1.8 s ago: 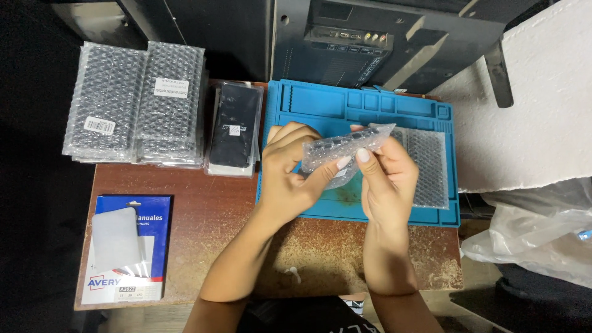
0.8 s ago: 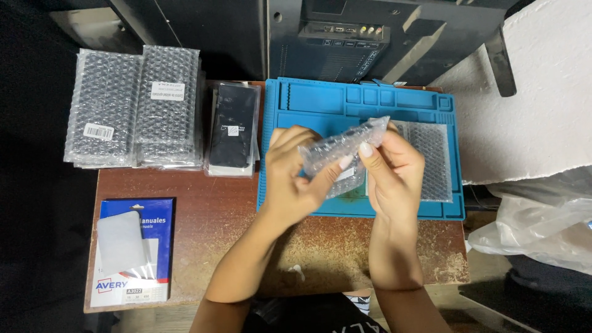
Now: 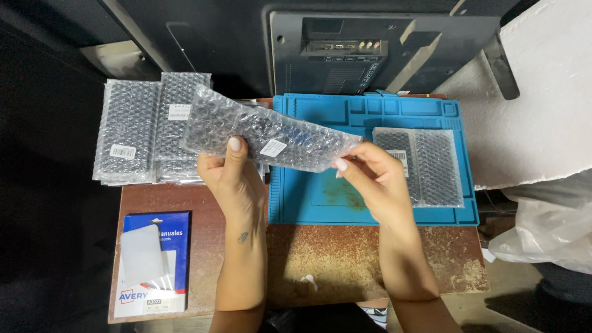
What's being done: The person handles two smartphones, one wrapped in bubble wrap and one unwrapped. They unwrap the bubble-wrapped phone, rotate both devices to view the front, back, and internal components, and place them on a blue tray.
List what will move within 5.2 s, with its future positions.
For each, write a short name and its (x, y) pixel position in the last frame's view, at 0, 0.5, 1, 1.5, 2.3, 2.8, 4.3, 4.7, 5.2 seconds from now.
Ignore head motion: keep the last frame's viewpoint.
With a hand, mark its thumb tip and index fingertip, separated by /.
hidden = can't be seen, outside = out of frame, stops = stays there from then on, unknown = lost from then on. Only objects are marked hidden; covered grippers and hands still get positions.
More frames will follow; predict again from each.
bubble wrap sleeve: (273, 137) (277, 132) (330, 135) (341, 142) (305, 153) (326, 158) (341, 171) (342, 169) (341, 176)
smartphone screen assembly with exposed internals: (268, 137) (275, 132) (327, 135) (334, 141) (303, 152) (321, 158) (338, 171) (339, 168) (337, 175)
left hand: (237, 144)/(231, 138) (250, 126)/(219, 109) (256, 128)/(258, 126) (264, 131)/(265, 130) (262, 170)/(247, 95) (295, 175)/(297, 135) (347, 213)/(339, 168) (348, 202)/(339, 167) (349, 210)/(338, 165)
right hand: (341, 163)/(337, 155) (337, 165)/(335, 145) (393, 137)/(387, 135) (405, 142)/(397, 139) (383, 171)/(367, 138) (360, 160)/(354, 149) (385, 148)/(369, 140) (389, 144)/(374, 141) (373, 178)/(360, 162)

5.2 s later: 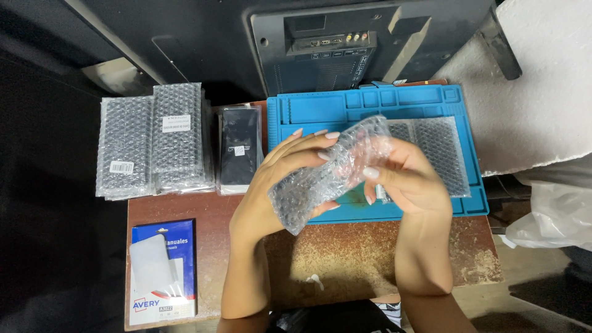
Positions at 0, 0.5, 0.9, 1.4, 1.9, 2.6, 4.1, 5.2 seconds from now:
bubble wrap sleeve: (330, 173) (335, 176) (332, 178) (347, 152) (341, 156) (319, 153) (336, 229) (319, 231)
smartphone screen assembly with exposed internals: (326, 173) (330, 176) (330, 179) (346, 152) (345, 152) (329, 144) (411, 154) (367, 175)
left hand: (340, 207)/(323, 164) (343, 212)/(330, 166) (334, 213)/(322, 161) (297, 243)/(298, 138) (274, 145)/(285, 162) (238, 138)/(259, 147) (294, 213)/(275, 211) (342, 185)/(332, 169)
right hand: (365, 173)/(351, 157) (369, 169)/(359, 169) (374, 190)/(352, 171) (379, 153)/(369, 149) (380, 151)/(368, 149) (389, 146)/(393, 131) (485, 128)/(474, 130) (429, 142)/(425, 129)

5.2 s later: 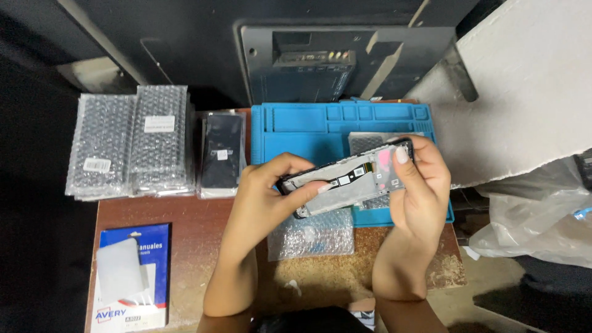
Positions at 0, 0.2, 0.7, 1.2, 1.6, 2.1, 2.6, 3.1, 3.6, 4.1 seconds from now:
smartphone screen assembly with exposed internals: (346, 178) (341, 175) (355, 154) (384, 154) (383, 166) (385, 159) (373, 153) (379, 159) (377, 163) (374, 167)
left hand: (323, 186)/(314, 170) (318, 181)/(316, 168) (310, 162)/(319, 147) (324, 191)/(318, 159) (328, 185)/(311, 163) (318, 182)/(319, 159) (339, 196)/(337, 190) (346, 204)/(344, 187) (348, 205)/(342, 194) (343, 200)/(340, 199)
right hand: (402, 149)/(398, 137) (394, 148)/(392, 133) (368, 173)/(366, 138) (399, 168)/(400, 143) (394, 186)/(398, 165) (402, 172)/(407, 147) (397, 162)/(490, 140) (349, 168)/(344, 182) (357, 176)/(351, 180) (363, 169)/(353, 177)

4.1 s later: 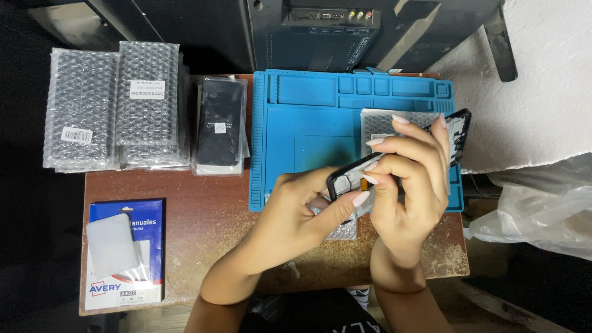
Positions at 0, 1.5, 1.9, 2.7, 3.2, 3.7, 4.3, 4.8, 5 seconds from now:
smartphone screen assembly with exposed internals: (400, 162) (370, 169) (367, 160) (395, 156) (398, 154) (388, 163) (353, 158) (358, 154) (360, 152)
left hand: (359, 197)/(354, 194) (353, 184)/(339, 191) (333, 164)/(329, 179) (344, 177)/(348, 179) (341, 177)/(354, 168) (334, 171)/(362, 164) (337, 140)/(365, 127) (334, 138)/(357, 123) (334, 136)/(361, 124)
right hand: (389, 165)/(373, 172) (373, 153)/(359, 157) (366, 146)/(357, 147) (392, 156)/(375, 157) (358, 162)/(372, 156) (363, 167)/(365, 166) (307, 198)/(316, 192) (320, 190)/(325, 184) (323, 185)/(329, 180)

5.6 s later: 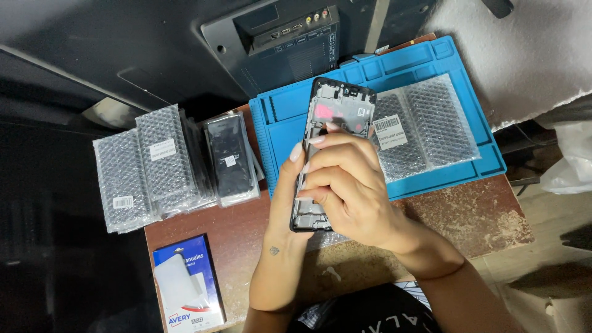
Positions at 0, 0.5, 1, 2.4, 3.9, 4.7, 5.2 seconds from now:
smartphone screen assembly with exposed internals: (332, 155) (333, 153) (329, 156) (330, 164) (336, 188) (355, 188) (352, 192)
small clear tape strip: hidden hidden hidden hidden hidden (372, 161) (486, 112)
left hand: (304, 142)/(325, 134) (308, 141)/(336, 125) (302, 143)/(334, 126) (305, 160)/(332, 139) (336, 166)/(355, 150) (353, 184)/(370, 161) (338, 195)/(369, 187)
right hand: (294, 190)/(304, 185) (298, 178)/(309, 177) (298, 186)/(309, 182) (310, 176)/(314, 190) (335, 155)/(341, 163) (375, 144)/(380, 151) (521, 100)/(516, 98)

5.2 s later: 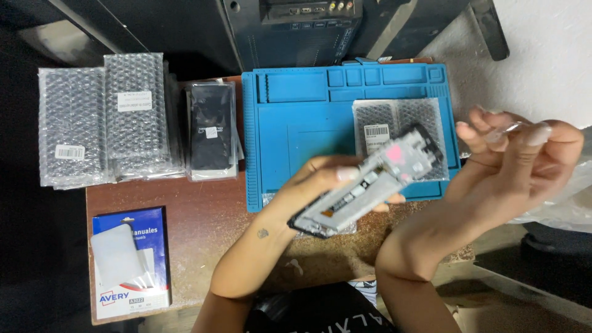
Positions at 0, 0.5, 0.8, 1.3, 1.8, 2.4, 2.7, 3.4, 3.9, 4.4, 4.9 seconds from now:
smartphone screen assembly with exposed internals: (365, 183) (332, 154) (320, 147) (307, 137) (291, 130) (277, 127) (268, 126) (240, 129) (236, 141) (238, 149) (288, 146)
small clear tape strip: (504, 132) (445, 129) (406, 137) (359, 137) (338, 154) (315, 170) hidden hidden hidden hidden hidden
left hand: (354, 183)/(381, 182) (298, 144)/(360, 131) (284, 140)/(349, 128) (280, 121)/(325, 107) (248, 125)/(319, 106) (227, 126)/(303, 91) (221, 127)/(288, 88) (192, 134)/(265, 86) (181, 140)/(260, 99) (184, 147)/(268, 106) (248, 143)/(303, 106)
right hand: (543, 127)/(534, 125) (473, 116)/(480, 104) (433, 111)/(414, 144) (379, 123)/(372, 114) (331, 157)/(341, 133) (314, 161)/(323, 144) (362, 154)/(340, 145) (374, 139)/(352, 140) (345, 115)/(341, 103) (371, 116)/(361, 121) (338, 137)/(330, 141)

